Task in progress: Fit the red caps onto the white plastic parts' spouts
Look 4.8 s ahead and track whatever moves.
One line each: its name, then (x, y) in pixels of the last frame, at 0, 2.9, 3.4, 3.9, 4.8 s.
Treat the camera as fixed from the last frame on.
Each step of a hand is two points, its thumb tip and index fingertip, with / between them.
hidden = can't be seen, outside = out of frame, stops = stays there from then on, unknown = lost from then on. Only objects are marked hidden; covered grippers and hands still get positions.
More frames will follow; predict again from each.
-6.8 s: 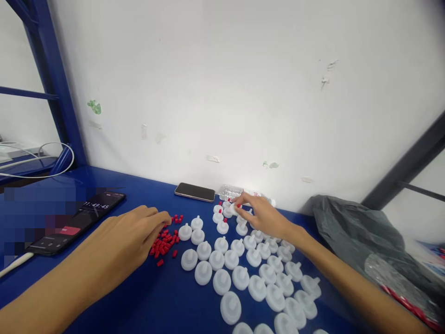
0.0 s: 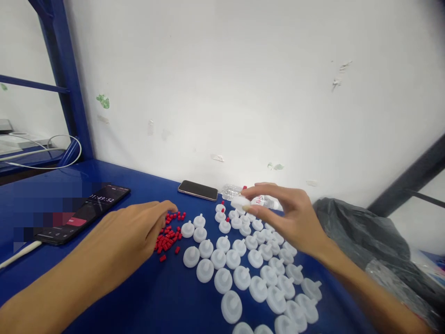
white plastic part with spout: (225, 226) (225, 226) (225, 226) (231, 210) (221, 240)
right hand: (244, 206)/(241, 198) (231, 202)/(233, 200) (232, 203)/(230, 206) (229, 209)/(230, 211) (208, 251)/(209, 229)

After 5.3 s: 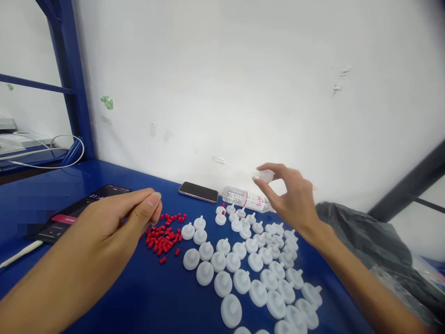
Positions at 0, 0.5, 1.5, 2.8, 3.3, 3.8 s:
white plastic part with spout: (264, 176) (237, 224) hidden hidden hidden hidden
white plastic part with spout: (220, 211) (220, 211) (220, 211) (220, 211) (221, 211) (229, 221)
left hand: (159, 197)/(143, 231) (125, 224)/(126, 244) (165, 219)/(166, 229) unknown
right hand: (255, 179)/(257, 172) (228, 217)/(229, 218) (220, 223)/(218, 214) (220, 215)/(222, 215) (220, 219)/(216, 210) (220, 223)/(214, 221)

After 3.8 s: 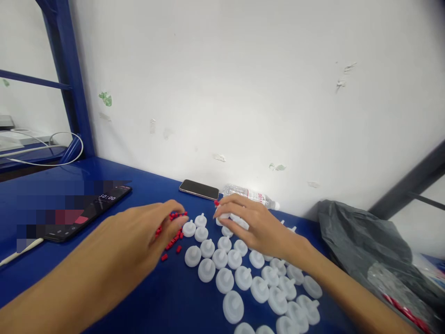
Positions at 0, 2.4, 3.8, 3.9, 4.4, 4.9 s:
left hand: (182, 217)/(176, 228) (142, 225)/(144, 224) unknown
right hand: (221, 221)/(215, 218) (249, 204)/(246, 206) (285, 222)/(287, 223) (284, 223)/(286, 223) (280, 227)/(283, 226) (279, 228)/(282, 225)

